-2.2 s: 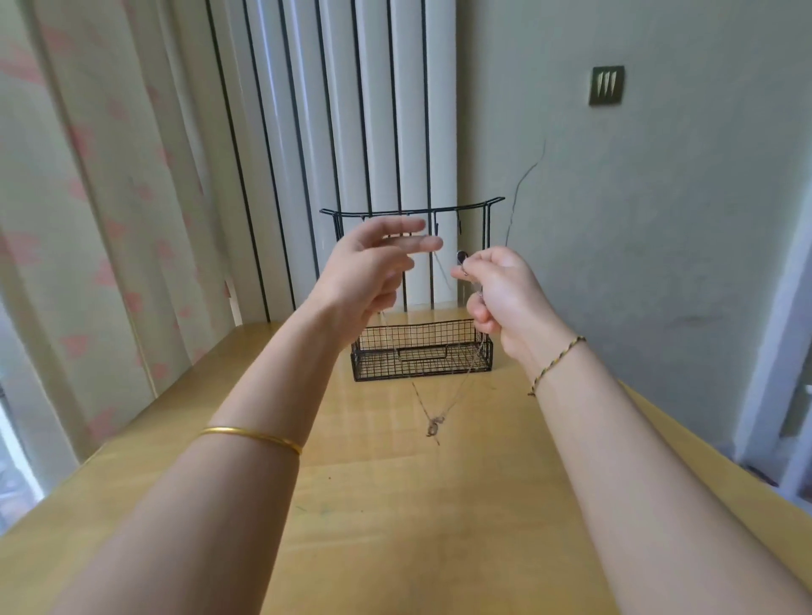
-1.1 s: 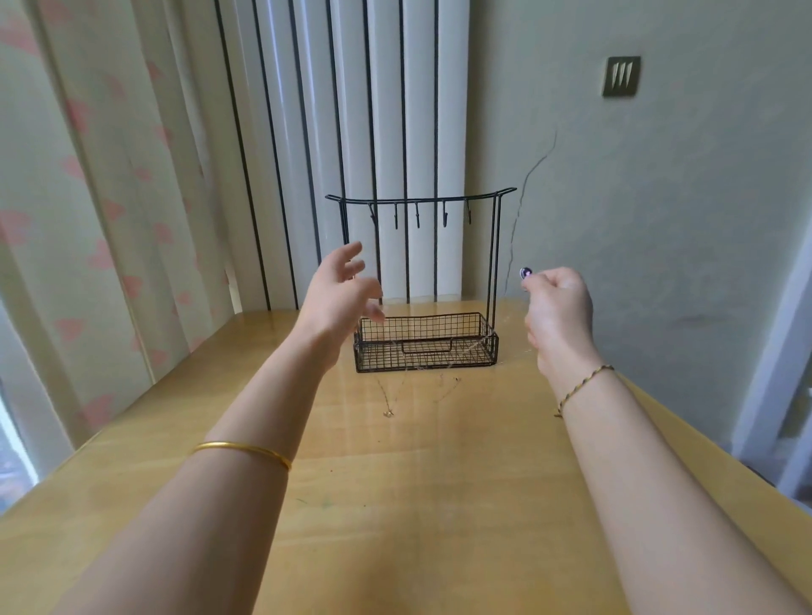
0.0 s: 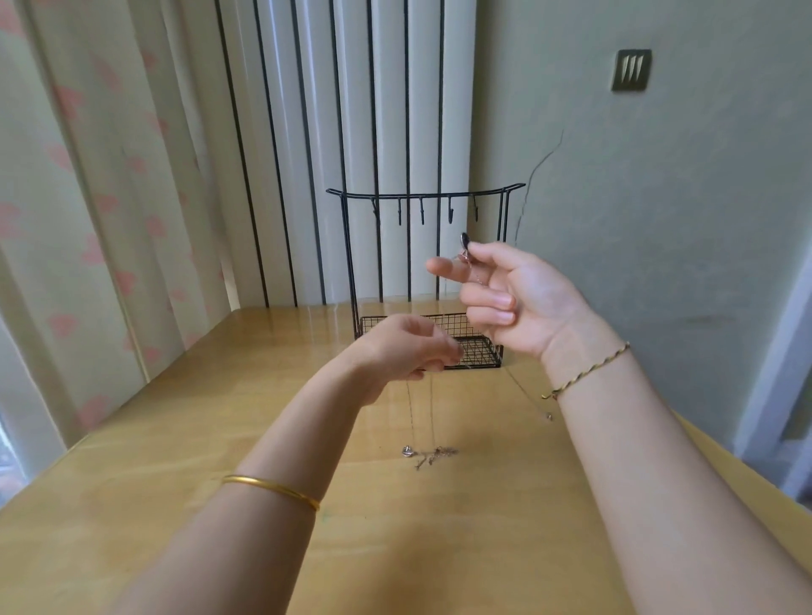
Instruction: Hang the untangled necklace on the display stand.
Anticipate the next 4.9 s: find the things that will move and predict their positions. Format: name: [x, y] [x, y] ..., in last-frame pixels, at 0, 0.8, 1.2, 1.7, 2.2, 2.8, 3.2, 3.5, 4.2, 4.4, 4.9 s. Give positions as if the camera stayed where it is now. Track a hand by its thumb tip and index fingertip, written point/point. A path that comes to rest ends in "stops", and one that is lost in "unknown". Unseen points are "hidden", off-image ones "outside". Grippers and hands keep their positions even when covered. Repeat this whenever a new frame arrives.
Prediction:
silver necklace with dark purple pendant: [464, 256] [507, 337] [469, 317] [426, 313] [446, 275] [455, 261] [464, 249] [468, 235] [460, 260] stops
thin necklace with small silver pendant: [424, 425] [416, 454] stops
left hand: [462, 348]/[460, 353] [393, 316]/[409, 323] [429, 280]/[439, 295] [464, 207]/[479, 256] [445, 205]/[456, 244] [444, 241]/[447, 240] [454, 199]/[457, 188] [437, 193]/[447, 186] [434, 214]/[441, 207] stops
right hand: [465, 250]/[475, 261] [547, 297]/[544, 299] [526, 327]/[523, 325] [481, 264]/[465, 267] [453, 239]/[454, 243] [482, 235]/[479, 237] [479, 217]/[475, 216] [491, 200]/[486, 204] [484, 226]/[480, 232] stops

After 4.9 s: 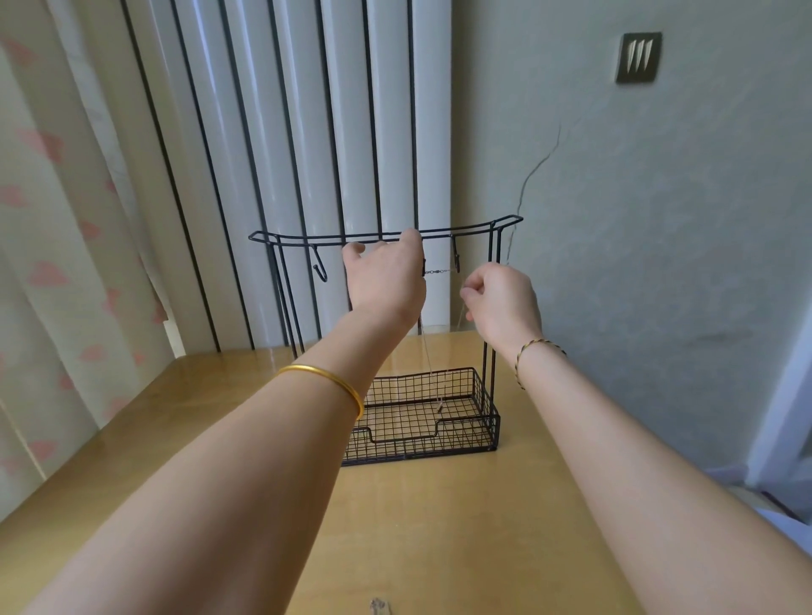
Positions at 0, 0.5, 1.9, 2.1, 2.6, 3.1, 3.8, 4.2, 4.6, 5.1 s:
silver necklace with dark purple pendant: [440, 332] [431, 352] stops
thin necklace with small silver pendant: [379, 606] [379, 606] outside outside [356, 535] [359, 455] [333, 536] [354, 501] [363, 509] [373, 509]
left hand: [403, 267]/[410, 252] [378, 429]/[384, 419] [349, 552]/[347, 560] [352, 504]/[350, 512] [296, 452]/[296, 456] [332, 508]/[336, 504] [345, 505]/[352, 517] [341, 485]/[319, 495] [344, 513]/[349, 523] [336, 553]/[331, 558]
right hand: [471, 281]/[465, 289] [452, 424]/[441, 430] [373, 539]/[371, 549] [352, 557]/[338, 533] [439, 413]/[424, 409] [452, 391]/[448, 391] [397, 473]/[379, 467] [345, 511]/[344, 495] [371, 471]/[373, 473] [408, 422]/[389, 428]

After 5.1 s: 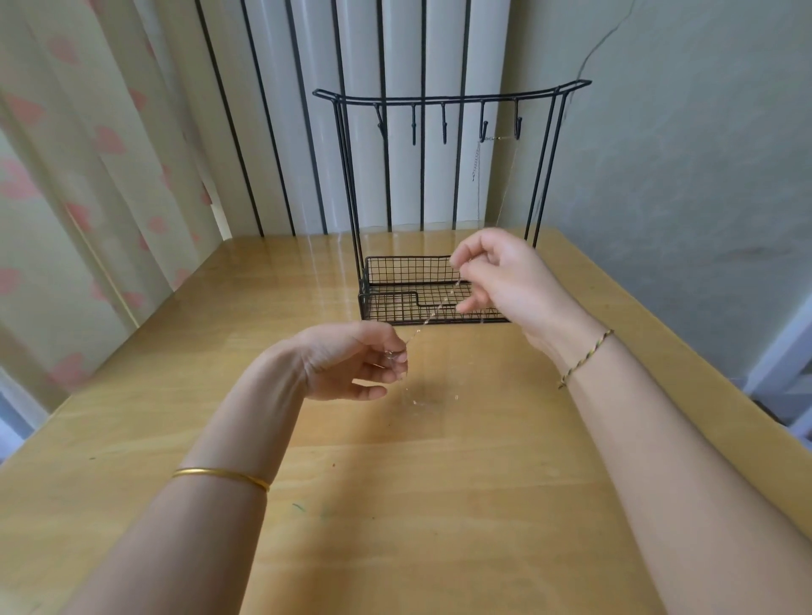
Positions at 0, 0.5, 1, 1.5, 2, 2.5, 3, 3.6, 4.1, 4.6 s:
thin necklace with small silver pendant: [431, 336] [424, 278] [424, 282] [408, 259] [421, 279] [413, 261] [413, 178] [411, 204] stops
left hand: [405, 358]/[401, 361] [402, 404]/[405, 410] [447, 215]/[467, 218] [428, 176]/[432, 188] [384, 170]/[391, 167] [373, 183]/[386, 175] [367, 105]/[377, 97] [362, 127]/[375, 120] [380, 147]/[385, 142] [383, 152]/[387, 149]
right hand: [468, 264]/[453, 264] [443, 154]/[417, 142] [424, 158]/[401, 158] [424, 162]/[414, 146] [426, 183]/[421, 189] [432, 187]/[431, 198] [450, 92]/[447, 113] [474, 149]/[462, 147] [453, 152]/[449, 168] [454, 156]/[446, 173]

